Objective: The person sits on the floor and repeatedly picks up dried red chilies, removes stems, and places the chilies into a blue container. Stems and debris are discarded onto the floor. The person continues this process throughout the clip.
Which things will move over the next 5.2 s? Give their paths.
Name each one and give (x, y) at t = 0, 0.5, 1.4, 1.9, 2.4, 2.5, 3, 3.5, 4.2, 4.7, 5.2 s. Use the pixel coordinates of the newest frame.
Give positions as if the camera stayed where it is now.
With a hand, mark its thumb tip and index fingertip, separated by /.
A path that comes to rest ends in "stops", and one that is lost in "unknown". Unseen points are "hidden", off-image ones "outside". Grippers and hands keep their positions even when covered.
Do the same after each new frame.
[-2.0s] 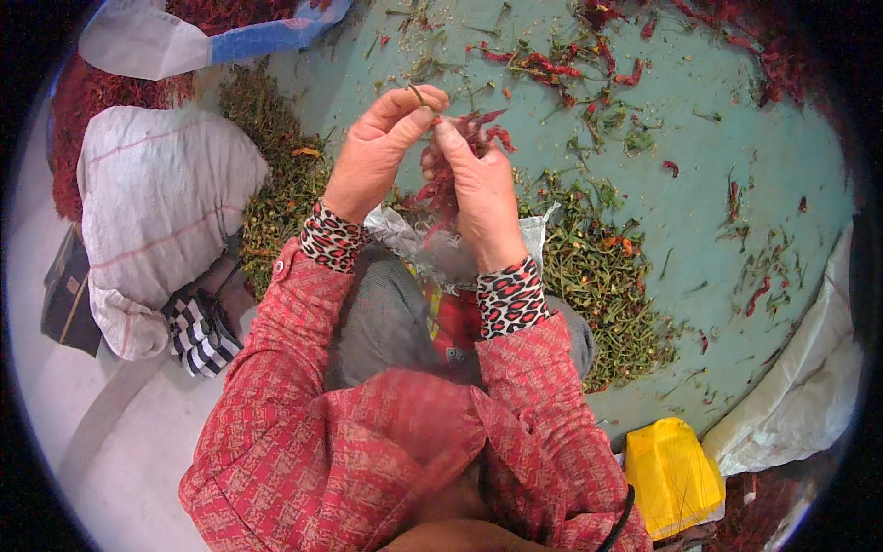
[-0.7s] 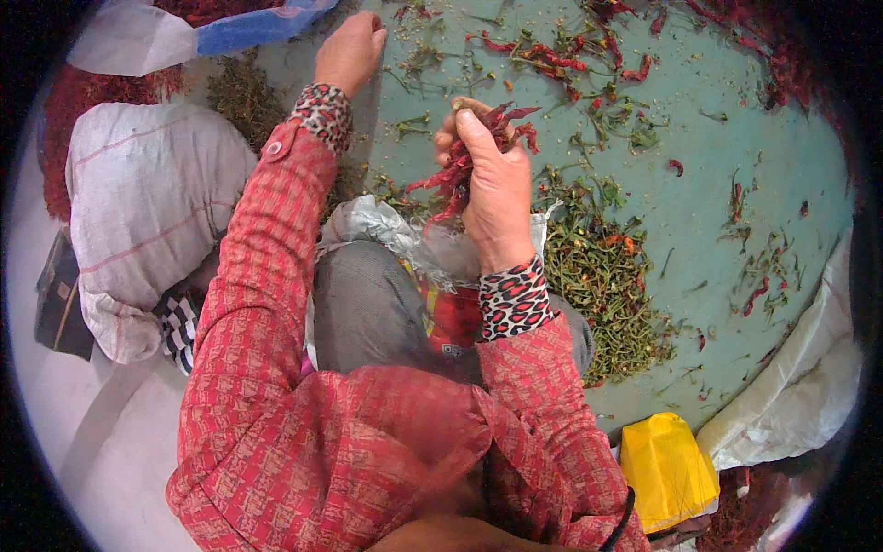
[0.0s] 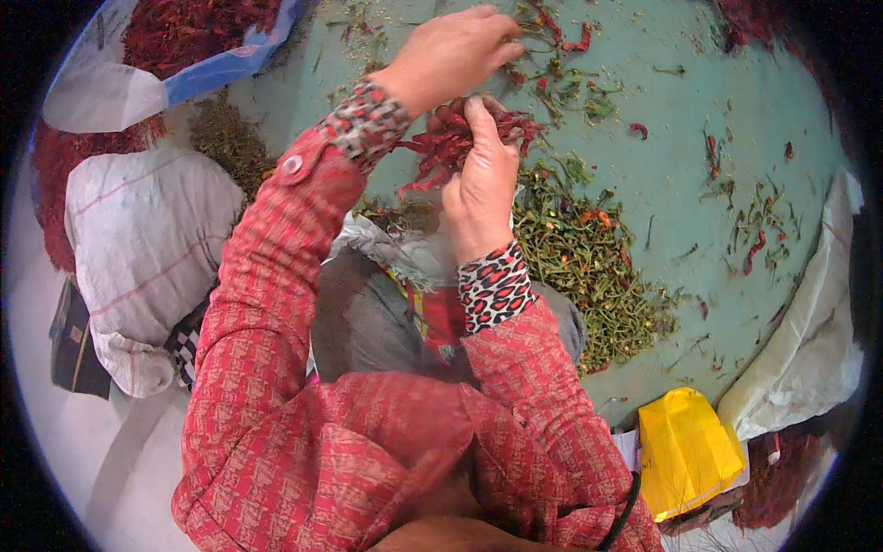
bunch of dried red chilies: (458, 141) (443, 138) (422, 142) (447, 142) (450, 144) (445, 145) (434, 136) (454, 142) (473, 138) (494, 136) (495, 130)
bent red chili: (581, 43) (581, 43) (581, 43) (581, 43) (581, 43) (581, 43) (581, 43) (581, 43) (581, 43) (546, 31) hidden
short red chili: hidden (442, 69) (442, 69) (420, 80) hidden hidden hidden hidden hidden hidden hidden
thin red chili: hidden hidden (379, 45) (379, 45) (388, 50) (363, 49) (402, 114) hidden hidden hidden hidden
left hand: (511, 46)/(508, 31) (393, 68)/(399, 53) (347, 101)/(356, 96) (410, 89)/(407, 78) (381, 63)/(368, 54) (357, 66)/(349, 58) (395, 134)/(388, 122) (409, 94)/(413, 73) (438, 89)/(450, 81) (535, 40)/(535, 23) (525, 31)/(546, 17)
right hand: (476, 100)/(473, 95) (425, 107)/(423, 97) (391, 128)/(395, 131) (442, 104)/(442, 101) (458, 99)/(452, 107) (452, 100)/(445, 104) (406, 118)/(401, 126) (460, 105)/(452, 105) (490, 98)/(478, 97) (515, 100)/(510, 95) (514, 96)/(505, 90)

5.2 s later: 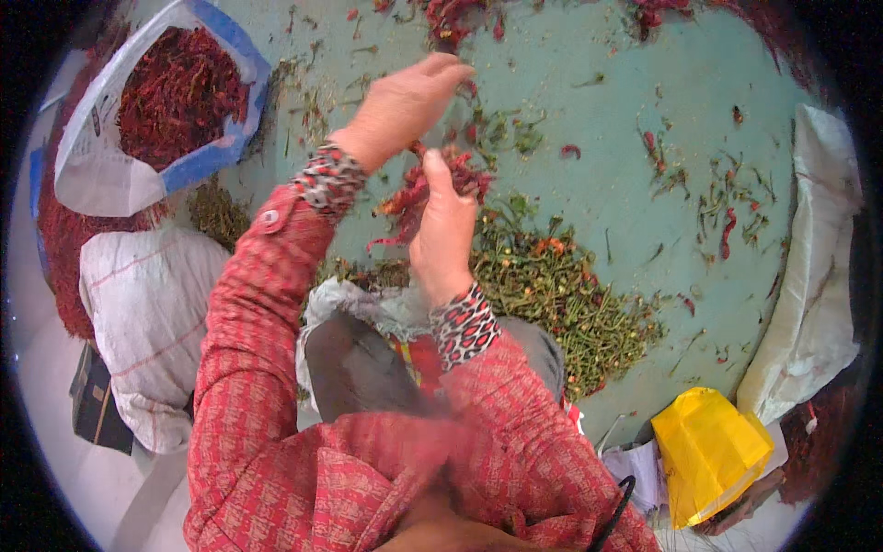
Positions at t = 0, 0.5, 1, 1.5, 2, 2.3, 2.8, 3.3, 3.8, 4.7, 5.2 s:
bunch of dried red chilies: (430, 188) (425, 182) (375, 209) (387, 193) (365, 205) (339, 229) (351, 229) (424, 200) (564, 171) (762, 145) (785, 203)
left hand: (446, 89)/(461, 69) (387, 164)/(395, 150) (461, 146)/(464, 133) (350, 193)/(350, 182) (439, 106)/(437, 77) (525, 206)/(547, 188) (519, 206)/(523, 199) (579, 272)/(586, 267) (559, 205)/(565, 192) (561, 195)/(572, 187) (564, 196)/(576, 187)
right hand: (439, 154)/(434, 149) (410, 157)/(404, 158) (339, 211)/(333, 210) (360, 182)/(358, 179) (332, 223)/(328, 215) (310, 261)/(304, 253) (317, 266)/(313, 260) (391, 249)/(371, 232) (552, 159)/(528, 142) (741, 138)/(744, 141) (794, 180)/(783, 176)

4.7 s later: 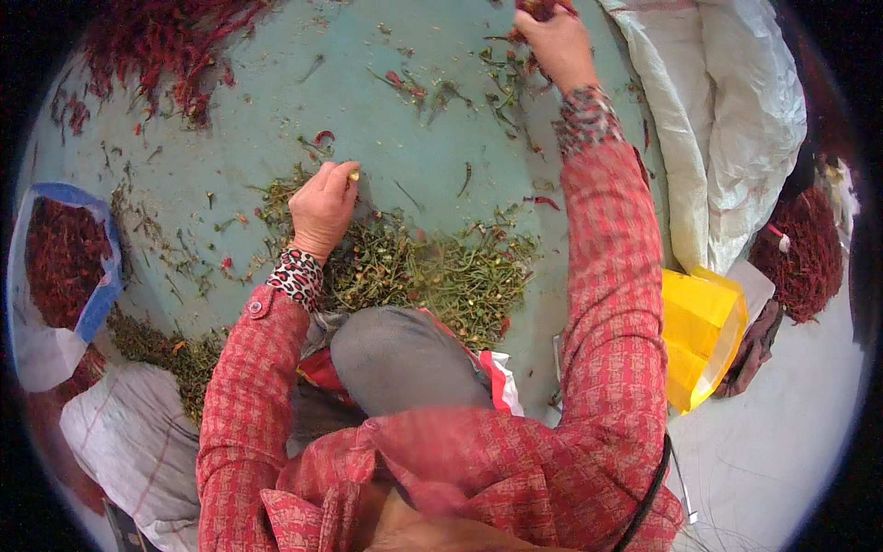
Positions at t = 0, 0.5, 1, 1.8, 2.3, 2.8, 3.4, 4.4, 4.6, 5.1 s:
bunch of dried red chilies: (542, 8) (594, 45) (589, 68) (420, 59) (442, 43) (413, 327) (388, 389) (561, 181) (514, 224) (66, 315)
left hand: (350, 178)/(354, 166) (354, 178)/(358, 164) (354, 178)/(356, 166) (359, 179)/(361, 167) (359, 174)/(358, 164) (346, 283)/(361, 259) (353, 429)/(355, 426) (442, 420)/(455, 411) (449, 436)/(466, 425) (407, 479)/(429, 465)
right hand: (511, 15)/(523, 17) (589, 16)/(578, 21) (561, 66)/(588, 76) (400, 76)/(418, 65) (422, 43)/(430, 44) (380, 334)/(382, 314) (364, 398)/(360, 389) (536, 185)/(542, 168) (508, 181)/(502, 184) (39, 294)/(47, 282)

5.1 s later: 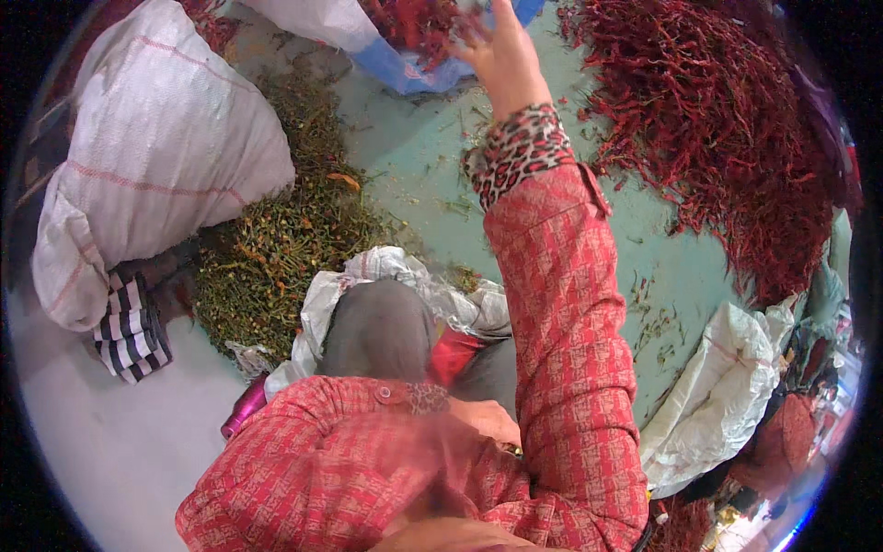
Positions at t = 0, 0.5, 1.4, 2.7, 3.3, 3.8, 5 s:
crumpled white wad: hidden hidden (499, 489) (531, 480) (488, 358) (470, 363) (479, 363)
left hand: (493, 462)/(520, 459) (497, 463)/(511, 457) (263, 304)/(270, 287) (377, 248)/(377, 251) (424, 141)/(413, 116) (515, 125)/(519, 111) (649, 278)/(656, 271)
right hand: (502, 15)/(479, 13) (539, 381)/(526, 368) (516, 480)/(498, 459) (531, 484)/(537, 462) (484, 364)/(496, 339) (478, 362)/(487, 334) (503, 377)/(504, 344)

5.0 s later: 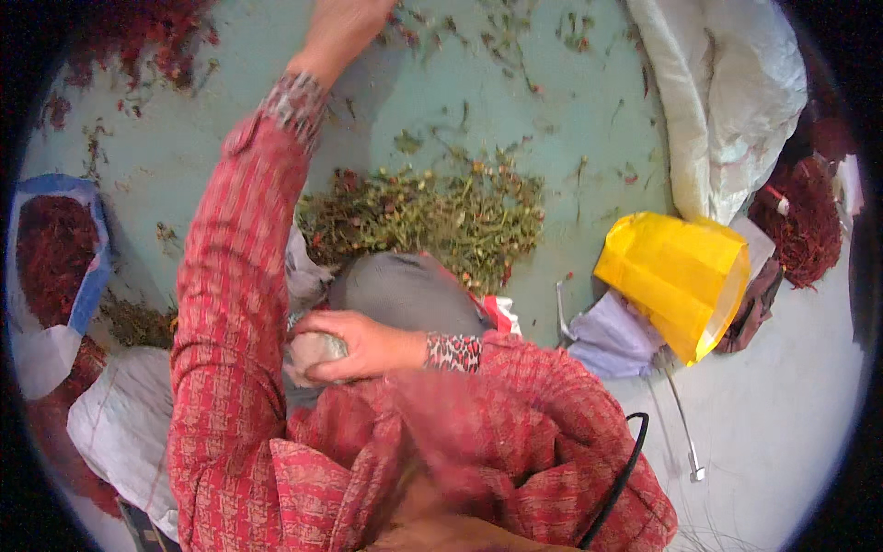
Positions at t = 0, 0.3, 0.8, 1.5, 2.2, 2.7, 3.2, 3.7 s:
crumpled white wad: (316, 355) (317, 364) (318, 368) (382, 396) (309, 548) (378, 481) (414, 497) (440, 508)
left hand: outside (505, 165)/(510, 153) (354, 171)/(349, 138) (405, 218)/(412, 182) (259, 526)/(223, 509) (345, 481)/(334, 462) (369, 499)/(376, 481) (390, 519)/(403, 501)
right hand: (314, 378)/(293, 337) (310, 385)/(291, 347) (317, 390)/(293, 361) (386, 404)/(353, 345) outside/(286, 540) (374, 499)/(369, 486) (418, 522)/(405, 497) (448, 529)/(434, 501)

